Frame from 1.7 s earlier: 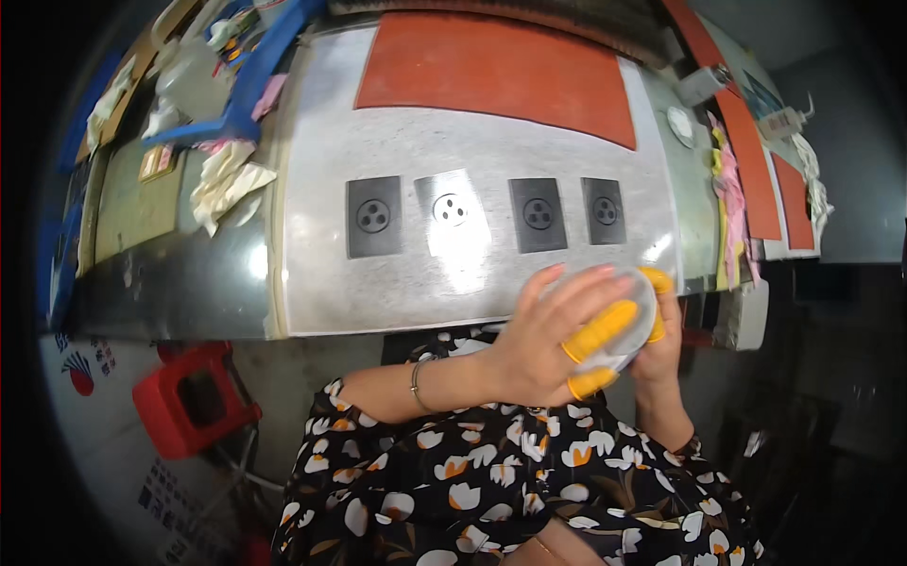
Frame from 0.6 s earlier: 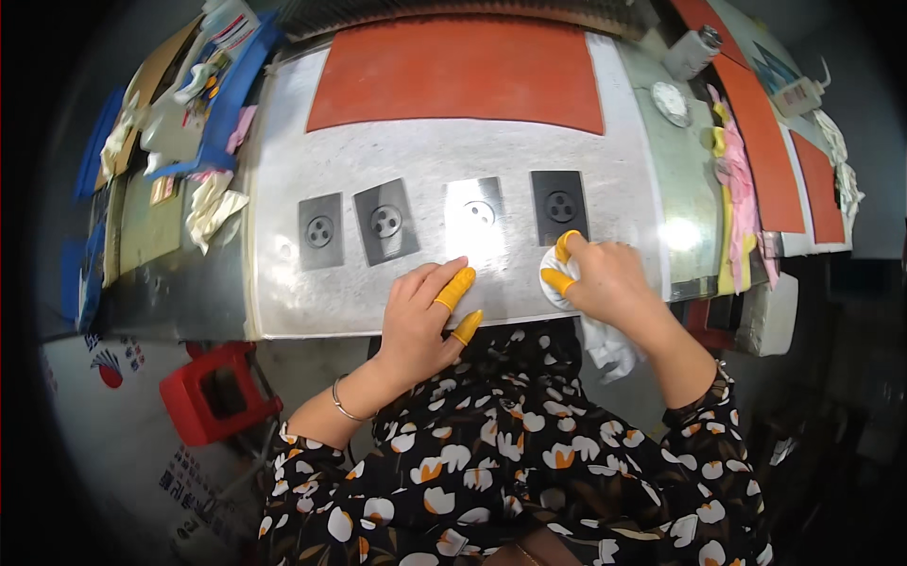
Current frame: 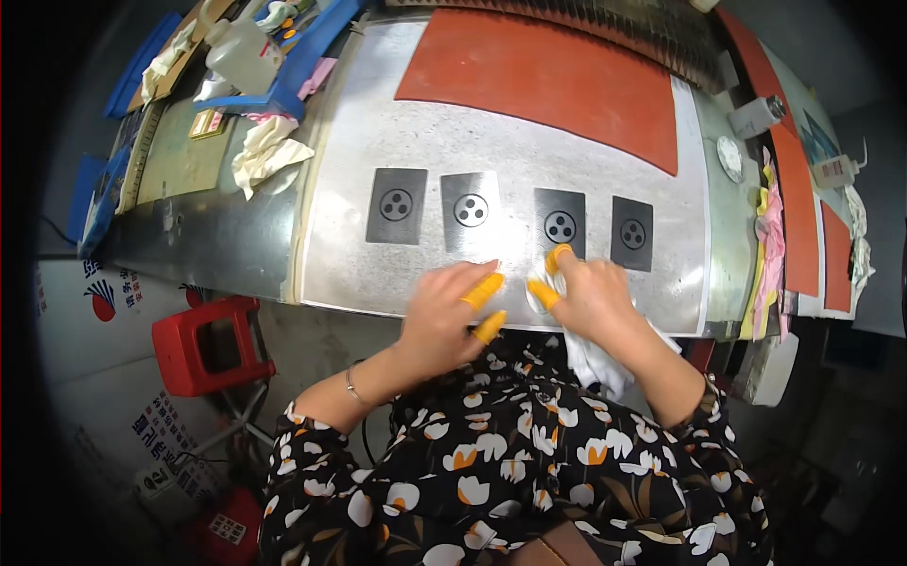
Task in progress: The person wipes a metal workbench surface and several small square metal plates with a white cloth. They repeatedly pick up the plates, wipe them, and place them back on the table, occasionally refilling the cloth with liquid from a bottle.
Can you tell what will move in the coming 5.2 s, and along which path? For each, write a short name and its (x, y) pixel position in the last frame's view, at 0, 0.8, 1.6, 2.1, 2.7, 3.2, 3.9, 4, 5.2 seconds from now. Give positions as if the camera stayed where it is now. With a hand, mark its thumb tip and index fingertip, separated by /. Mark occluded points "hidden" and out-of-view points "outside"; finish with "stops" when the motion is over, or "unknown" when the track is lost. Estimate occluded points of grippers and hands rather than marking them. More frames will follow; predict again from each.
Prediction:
round pad wrapped in white cloth: (578, 333) (501, 308) (495, 340) (689, 333) stops
left hand: (496, 320)/(499, 284) (384, 281)/(378, 254) (349, 265)/(341, 233) (338, 261)/(332, 230) (331, 259)/(330, 230) (327, 259)/(329, 232) (326, 259)/(326, 231) (327, 259)/(327, 231) (348, 261)/(344, 233)
right hand: (538, 279)/(560, 259) (450, 261)/(476, 240) (480, 343)/(486, 317) (723, 288)/(712, 281) (724, 298)/(709, 285) (717, 306)/(702, 291) (708, 309)/(702, 296) (707, 309)/(701, 295) (721, 284)/(712, 277)

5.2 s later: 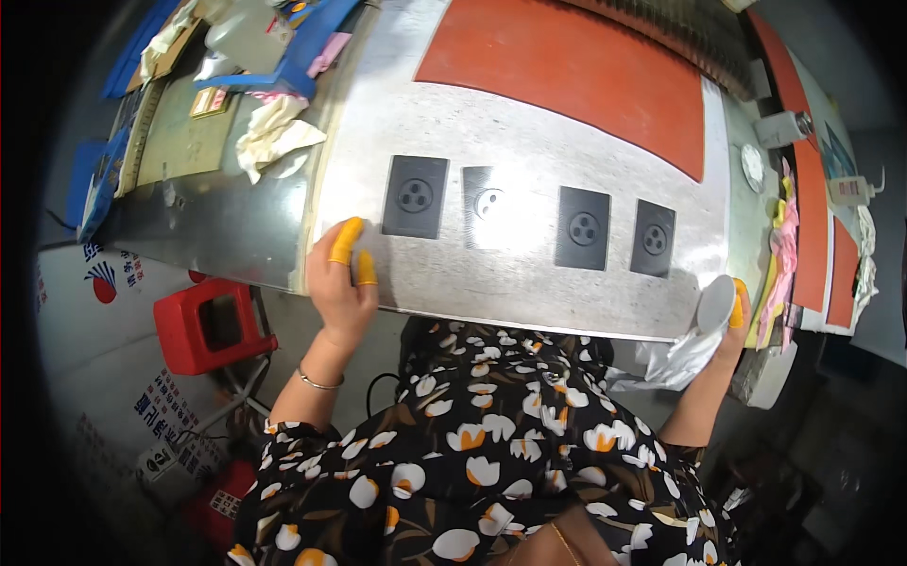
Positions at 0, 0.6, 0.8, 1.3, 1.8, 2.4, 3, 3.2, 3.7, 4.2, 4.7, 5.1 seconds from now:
square metal plate with round emblem: (415, 197) (415, 197) (415, 197) (415, 197) (415, 197) (415, 197) (435, 188) (434, 199) outside hidden hidden hidden
round pad wrapped in white cloth: (699, 337) (701, 336) (704, 335) (706, 332) (621, 307) (507, 261) (579, 337) (669, 356) (696, 349) (708, 345) (709, 349) (702, 343)
left hand: (359, 254)/(355, 226) (367, 262)/(362, 230) (367, 262)/(363, 228) (365, 263)/(363, 233) (405, 280)/(404, 240) (365, 273)/(361, 240) (429, 243)/(425, 149) (422, 246)/(417, 153) outside outside outside (477, 267)/(488, 157)
right hand: (731, 294)/(723, 285) (738, 291)/(729, 281) (740, 291)/(732, 278) (737, 291)/(727, 279) (611, 247)/(624, 236) (413, 229)/(428, 213) (565, 320)/(586, 300) (674, 313)/(681, 306) (718, 310)/(720, 302) (726, 328)/(721, 320) (732, 327)/(729, 317) (741, 311)/(736, 299)

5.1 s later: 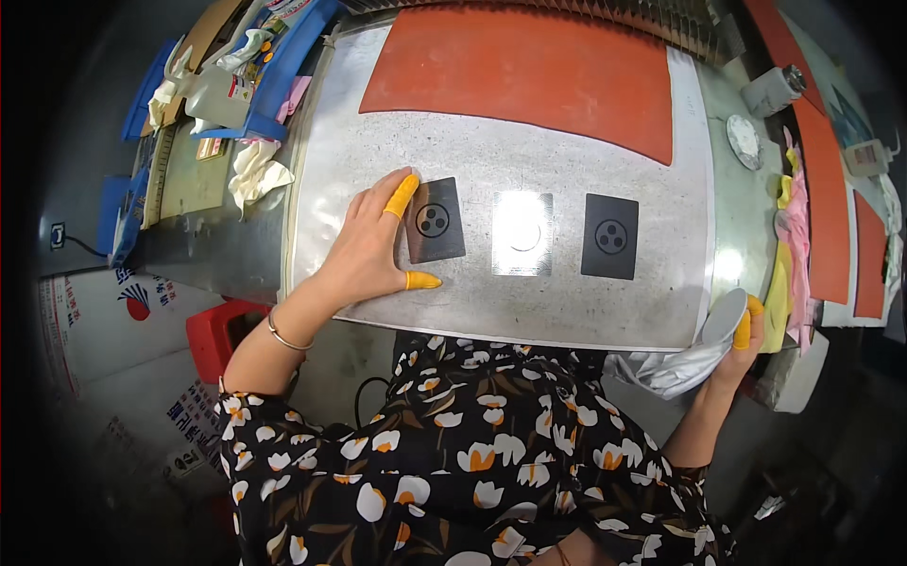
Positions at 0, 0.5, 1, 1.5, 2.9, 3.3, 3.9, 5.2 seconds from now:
left hand: (428, 281)/(420, 177) (440, 287)/(414, 183) (436, 278)/(417, 180) (432, 268)/(419, 180) outside (497, 285)/(505, 188) (502, 292)/(505, 197) outside
right hand: (742, 311)/(737, 298) (751, 311)/(743, 300) (750, 306)/(743, 292) (747, 305)/(741, 293) (732, 326)/(726, 314) (741, 309)/(737, 294) (739, 315)/(735, 299) (731, 339)/(725, 332)

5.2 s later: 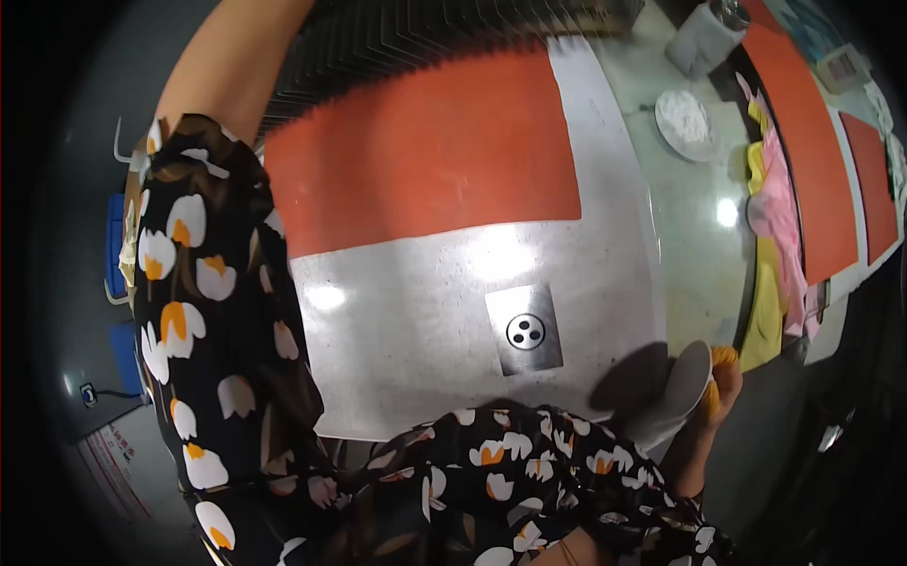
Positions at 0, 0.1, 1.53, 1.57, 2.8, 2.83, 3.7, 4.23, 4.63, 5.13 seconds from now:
square metal plate with round emblem: (524, 330) (524, 330) (524, 330) (524, 330) (409, 36) outside hidden hidden hidden hidden
round pad wrapped in white cloth: (677, 393) (679, 393) (672, 403) (672, 403) (673, 404) (671, 403) (689, 421) (767, 361) (811, 316) (847, 266)
cream-colored rag: (226, 334) (226, 334) (226, 334) (226, 334) (226, 334) (226, 334) (226, 334) (226, 334) (226, 334) (283, 358)
left hand: outside outside (495, 383)/(458, 308) (495, 384)/(458, 308) (409, 128)/(362, 13) (376, 44)/outside outside (358, 315)/(347, 264) (258, 349)/(236, 344) (248, 354)/(259, 347)
right hand: (702, 380)/(702, 362) (706, 382)/(703, 358) (698, 363)/(699, 335) (698, 365)/(698, 337) (696, 355)/(698, 335) (697, 356)/(699, 336) (716, 369)/(710, 356) (798, 156)/(804, 149) (831, 173)/(835, 153) (352, 394)/(322, 295)

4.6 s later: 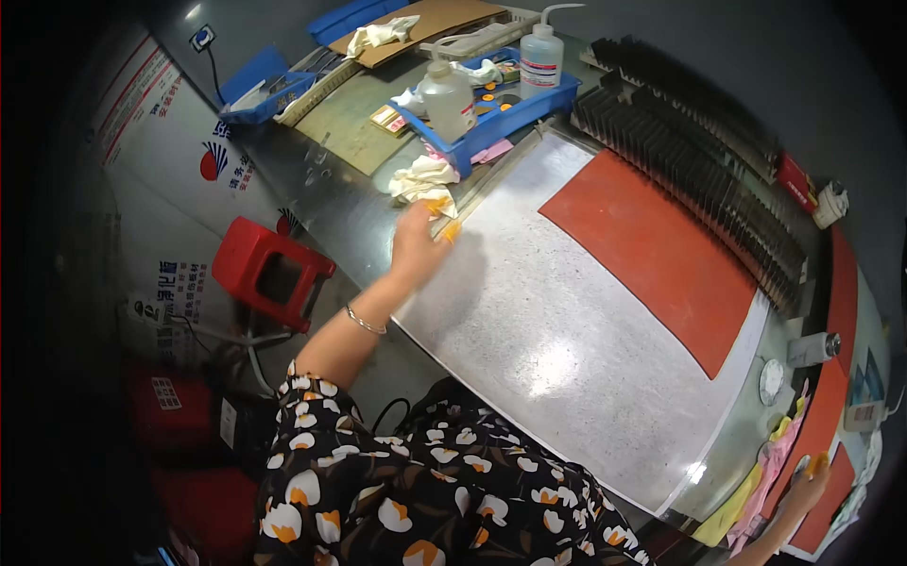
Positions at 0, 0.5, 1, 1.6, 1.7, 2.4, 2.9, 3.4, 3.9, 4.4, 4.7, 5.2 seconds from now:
round pad wrapped in white cloth: (756, 520) (791, 510) stops
cream-colored rag: (424, 184) (502, 262) (577, 356) (588, 377) (575, 379) (638, 401) (656, 427) (787, 480) (834, 354) (831, 384) (685, 389) (658, 365)
square metal plate with round emblem: hidden hidden hidden hidden hidden hidden hidden hidden hidden (713, 171) (622, 331) (570, 364)
left hand: (451, 226)/(444, 202) (494, 228)/(501, 235) (564, 346)/(570, 348) (579, 328)/(578, 338) (594, 344)/(596, 358) (640, 341)/(647, 350) (643, 422)/(651, 417) (751, 236)/(752, 231) (745, 174)/(737, 156) (713, 140)/(718, 151) (631, 310)/(659, 318) (576, 384)/(601, 387)
right hand: (814, 465)/(824, 456) (580, 343)/(629, 281) (663, 365)/(684, 321) (686, 402)/(707, 379) (640, 395)/(679, 345) (679, 412)/(672, 401) (683, 417)/(690, 402) (845, 463)/(849, 443) (833, 388)/(834, 373) (827, 399)/(833, 376) (695, 363)/(696, 341) (636, 376)/(639, 340)

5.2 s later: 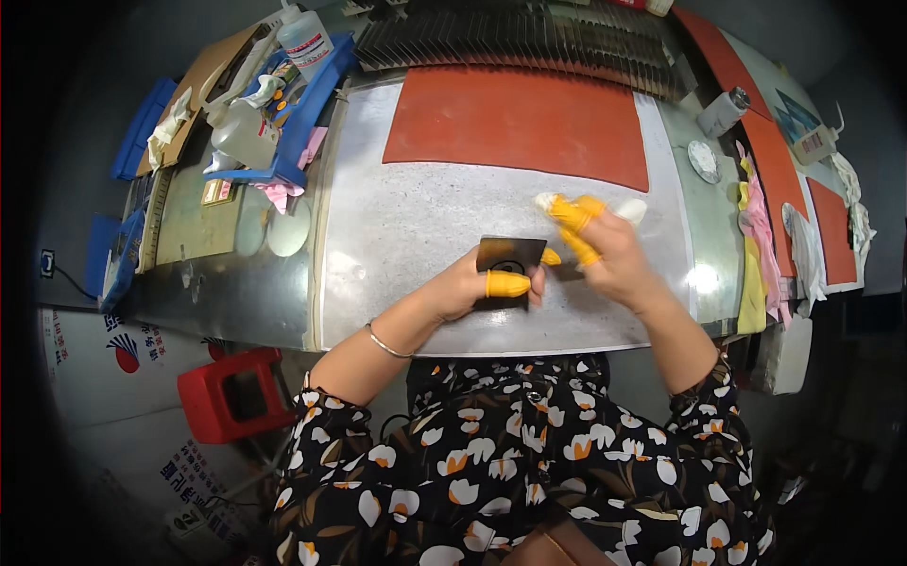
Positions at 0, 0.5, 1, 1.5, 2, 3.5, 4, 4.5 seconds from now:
cream-colored rag: (584, 212) (575, 249) (574, 269) (557, 246) (647, 201) (665, 235) stops
square metal plate with round emblem: (507, 272) (509, 266) (511, 279) (522, 280) (376, 144) (450, 128) stops
square metal plate with round emblem: hidden hidden hidden hidden hidden (376, 23) (378, 20) (496, 41)
left hand: (523, 285)/(549, 270) (530, 284)/(541, 274) (537, 304)/(547, 300) (551, 293)/(563, 294) (389, 131)/(395, 132) (364, 11)/(358, 16) (369, 7)/(367, 4) (470, 18)/(474, 25)
right hand: (572, 238)/(549, 204) (586, 268)/(557, 251) (595, 287)/(558, 267) (577, 276)/(544, 253) (649, 171)/(641, 154) (669, 218)/(658, 208) (670, 218)/(660, 207) (663, 208)/(653, 193)

